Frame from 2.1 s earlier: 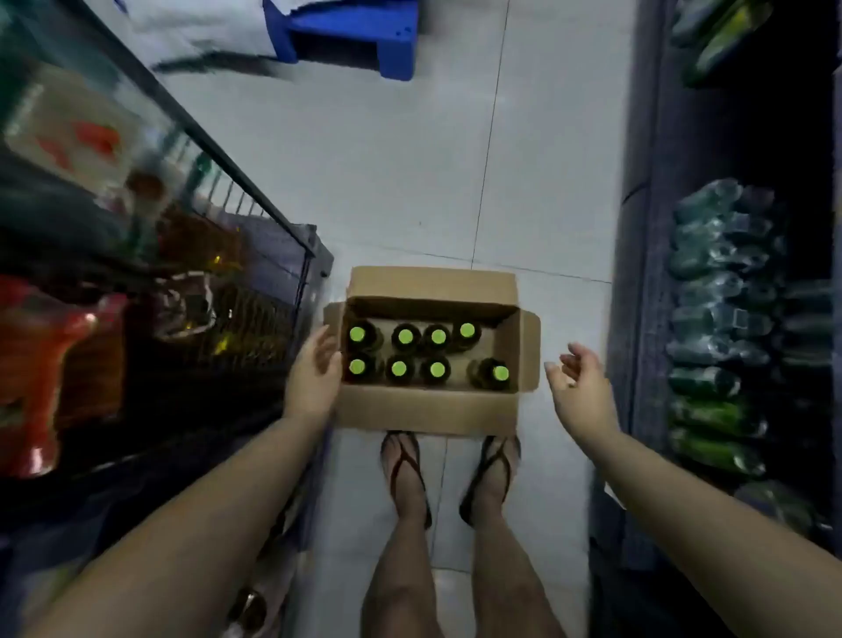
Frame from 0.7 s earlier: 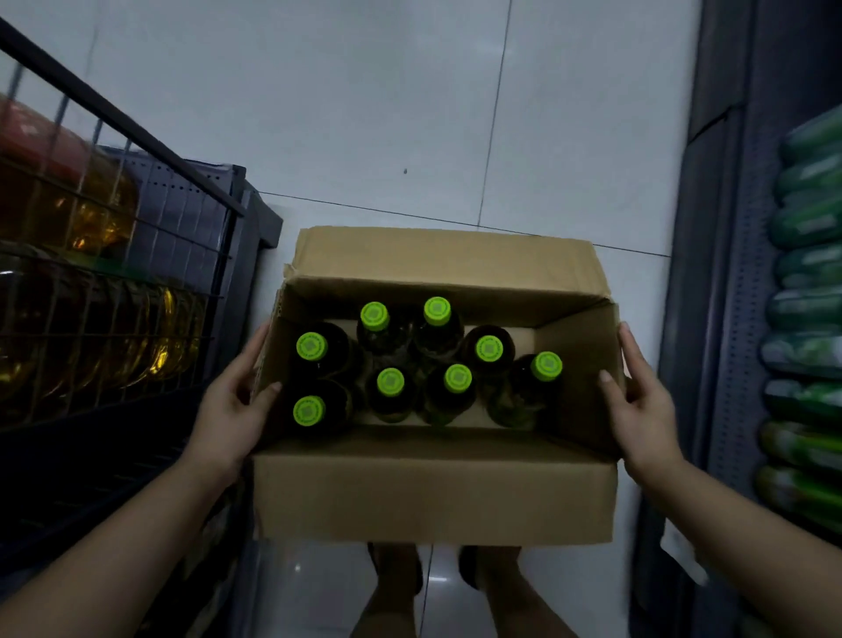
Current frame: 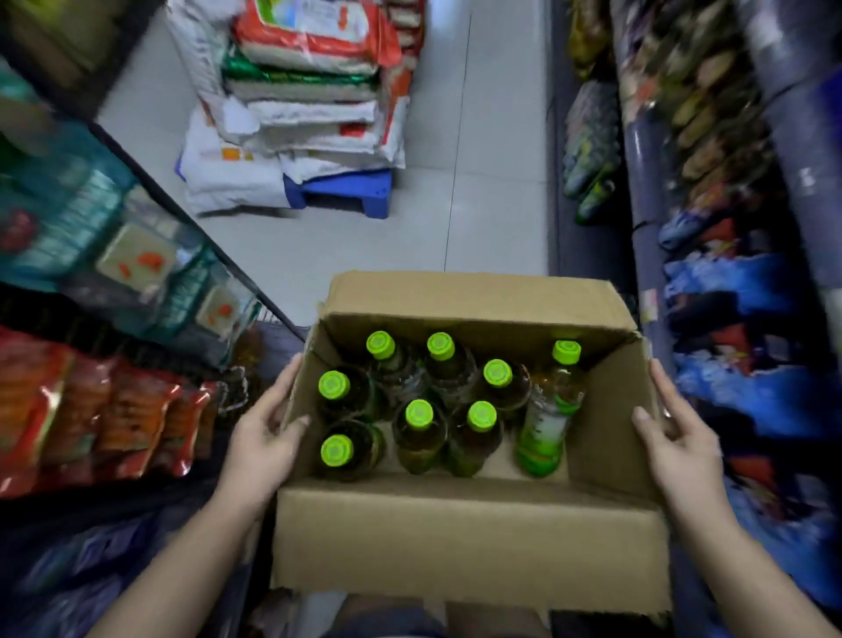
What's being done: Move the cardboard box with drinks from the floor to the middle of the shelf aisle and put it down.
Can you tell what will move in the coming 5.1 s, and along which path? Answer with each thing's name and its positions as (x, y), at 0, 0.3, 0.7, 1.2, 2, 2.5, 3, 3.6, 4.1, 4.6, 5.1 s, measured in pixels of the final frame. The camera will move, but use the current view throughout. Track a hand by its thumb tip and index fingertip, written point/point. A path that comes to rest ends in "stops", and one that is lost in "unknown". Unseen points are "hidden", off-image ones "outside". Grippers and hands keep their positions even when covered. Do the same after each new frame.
open cardboard box: (474, 434) (480, 436) (426, 421) (389, 566) outside outside outside hidden hidden hidden outside
green tea bottle with green cap: (550, 413) (565, 401) (484, 346) (336, 483) outside hidden hidden hidden hidden hidden outside
green tea bottle with green cap: (474, 437) (468, 458) (423, 438) outside outside hidden hidden hidden hidden hidden outside
green tea bottle with green cap: (501, 389) (500, 387) (422, 365) (313, 604) outside hidden hidden hidden hidden hidden outside
green tea bottle with green cap: (420, 435) (398, 468) (366, 479) outside outside hidden hidden hidden hidden hidden outside
green tea bottle with green cap: (451, 371) (423, 373) (346, 383) outside outside hidden hidden hidden hidden hidden outside
green tea bottle with green cap: (396, 370) (346, 387) (281, 432) outside outside hidden hidden hidden hidden hidden outside
left hand: (306, 422)/(304, 356) (249, 471)/(236, 382) (226, 567)/(163, 489) outside outside unknown
right hand: (632, 407)/(649, 358) (682, 371)/(696, 303) (551, 280)/(530, 221) (326, 387)/(236, 400) outside unknown

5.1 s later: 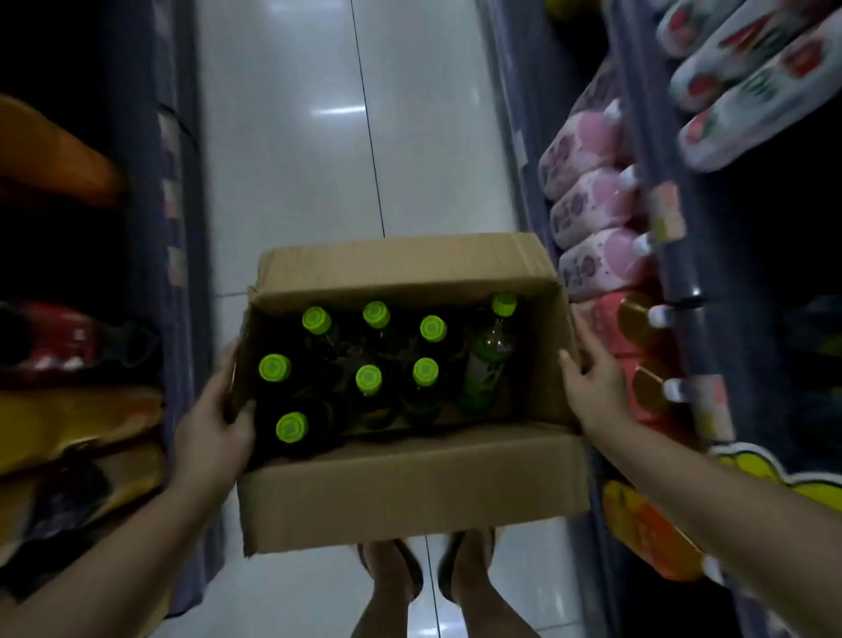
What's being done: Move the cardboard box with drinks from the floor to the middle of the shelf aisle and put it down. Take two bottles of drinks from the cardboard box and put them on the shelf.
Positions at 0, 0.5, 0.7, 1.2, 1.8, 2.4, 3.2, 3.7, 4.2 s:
open cardboard box: (410, 391) (403, 403) (404, 404) (400, 410) stops
green tea bottle with green cap: (488, 358) (465, 369) (465, 371) (461, 373) (467, 364) (499, 353) hidden hidden hidden
green tea bottle with green cap: (435, 345) (425, 359) (426, 363) (425, 356) (425, 356) (425, 356) hidden hidden hidden
green tea bottle with green cap: (372, 399) (383, 415) (381, 420) (379, 425) (379, 425) hidden hidden hidden hidden
green tea bottle with green cap: (382, 334) (384, 361) (384, 364) (382, 360) (382, 360) (382, 360) hidden hidden hidden
green tea bottle with green cap: (328, 341) (346, 365) (347, 367) (345, 366) (345, 366) (345, 366) hidden hidden hidden
left hand: (252, 402)/(237, 336) (299, 411)/(282, 370) (305, 410)/(286, 371) (381, 420)/(377, 387) (432, 390)/(415, 369) (445, 388)/(447, 364) unknown
right hand: (563, 355)/(572, 310) (514, 372)/(521, 337) (512, 375)/(521, 339) (492, 377)/(499, 338) (453, 353)/(479, 337) (486, 374)/(507, 322) unknown

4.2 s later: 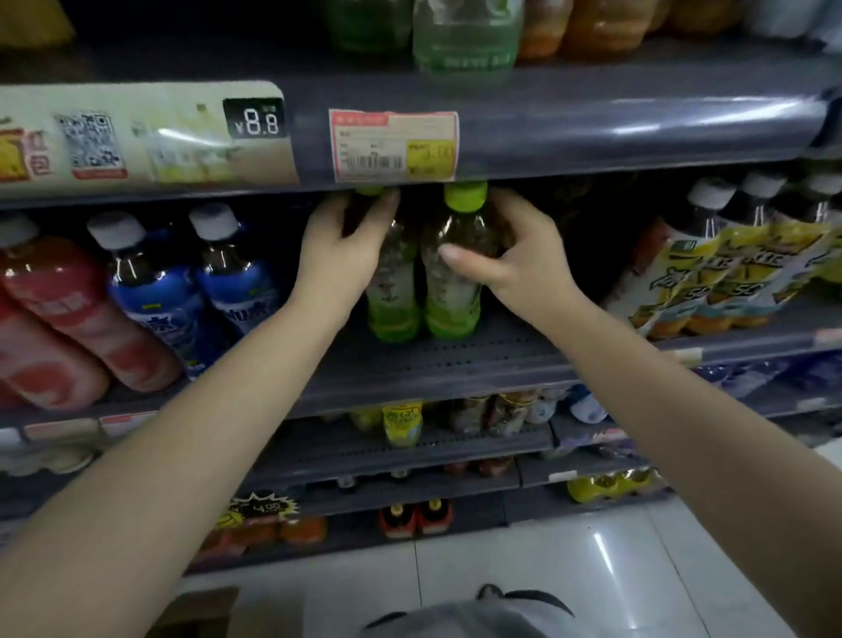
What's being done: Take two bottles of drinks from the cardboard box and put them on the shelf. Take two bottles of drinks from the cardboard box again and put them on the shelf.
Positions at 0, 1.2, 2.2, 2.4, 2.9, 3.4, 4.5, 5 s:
green tea bottle with green cap: (458, 266) (441, 264) (433, 239) (429, 229) stops
green tea bottle with green cap: (388, 267) (383, 268) (383, 241) (380, 230) stops
left hand: (390, 188)/(385, 177) (404, 303)/(355, 268) (396, 261)/(365, 234) (394, 251)/(362, 222) (396, 250)/(363, 225) (334, 370)/(321, 338) outside outside
right hand: (442, 247)/(462, 197) (431, 293)/(456, 250) (427, 255)/(445, 224) (421, 245)/(440, 215) (422, 244)/(437, 220) (369, 347)/(363, 323) outside outside

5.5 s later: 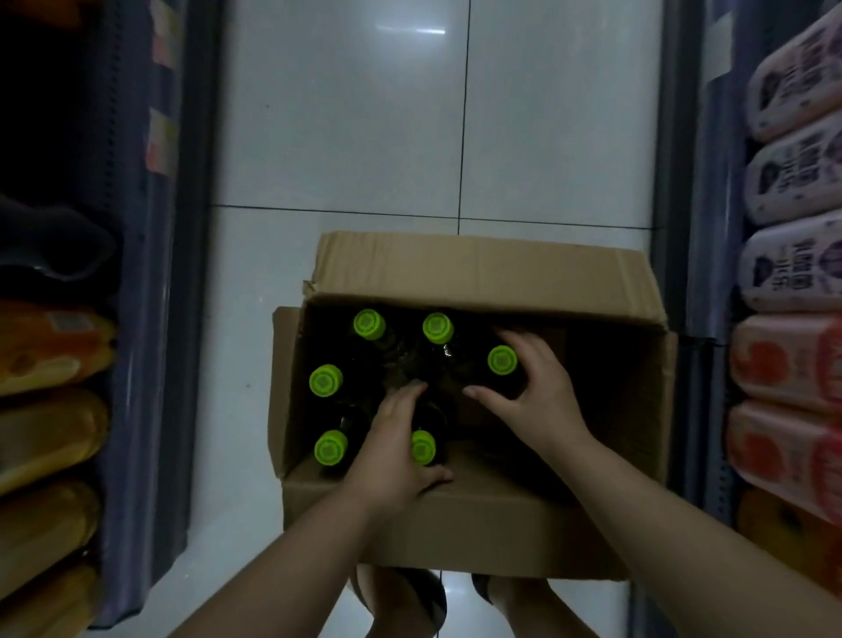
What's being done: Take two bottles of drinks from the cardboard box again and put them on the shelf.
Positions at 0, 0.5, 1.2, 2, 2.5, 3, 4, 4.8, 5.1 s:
green tea bottle with green cap: (497, 375) (541, 367) hidden hidden hidden hidden hidden hidden hidden
green tea bottle with green cap: (424, 434) (436, 412) hidden hidden hidden hidden hidden hidden hidden
left hand: (457, 471)/(428, 380) (468, 427)/(449, 371) unknown
right hand: (467, 393)/(491, 335) (519, 380)/(529, 328) unknown

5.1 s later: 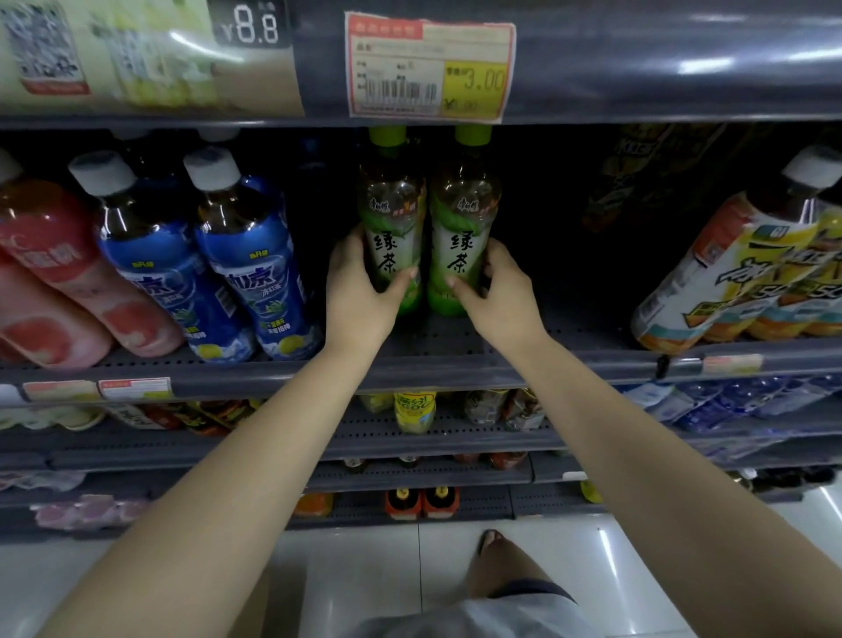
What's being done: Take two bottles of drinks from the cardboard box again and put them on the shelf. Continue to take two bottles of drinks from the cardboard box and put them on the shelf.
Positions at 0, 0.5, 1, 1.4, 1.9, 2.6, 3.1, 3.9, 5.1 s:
left hand: (412, 266)/(371, 227) (359, 326)/(353, 282) (109, 505)/(104, 467) outside outside outside outside outside outside
right hand: (448, 277)/(469, 243) (454, 293)/(472, 264) (92, 433)/(73, 423) outside outside outside outside outside outside

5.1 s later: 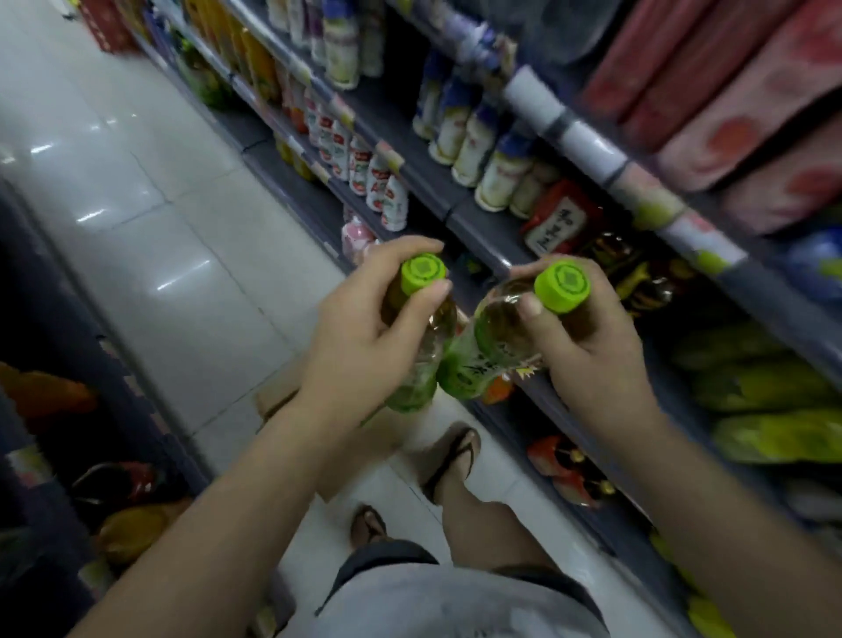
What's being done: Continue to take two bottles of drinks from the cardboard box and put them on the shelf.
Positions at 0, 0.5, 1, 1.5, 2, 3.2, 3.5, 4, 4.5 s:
green tea bottle with green cap: (507, 332) outside outside outside outside outside outside outside outside
green tea bottle with green cap: (418, 335) outside outside outside outside outside outside outside outside
left hand: (439, 277)/(442, 248) outside outside outside outside outside outside outside outside
right hand: (520, 294)/(517, 279) outside outside outside outside outside outside outside outside

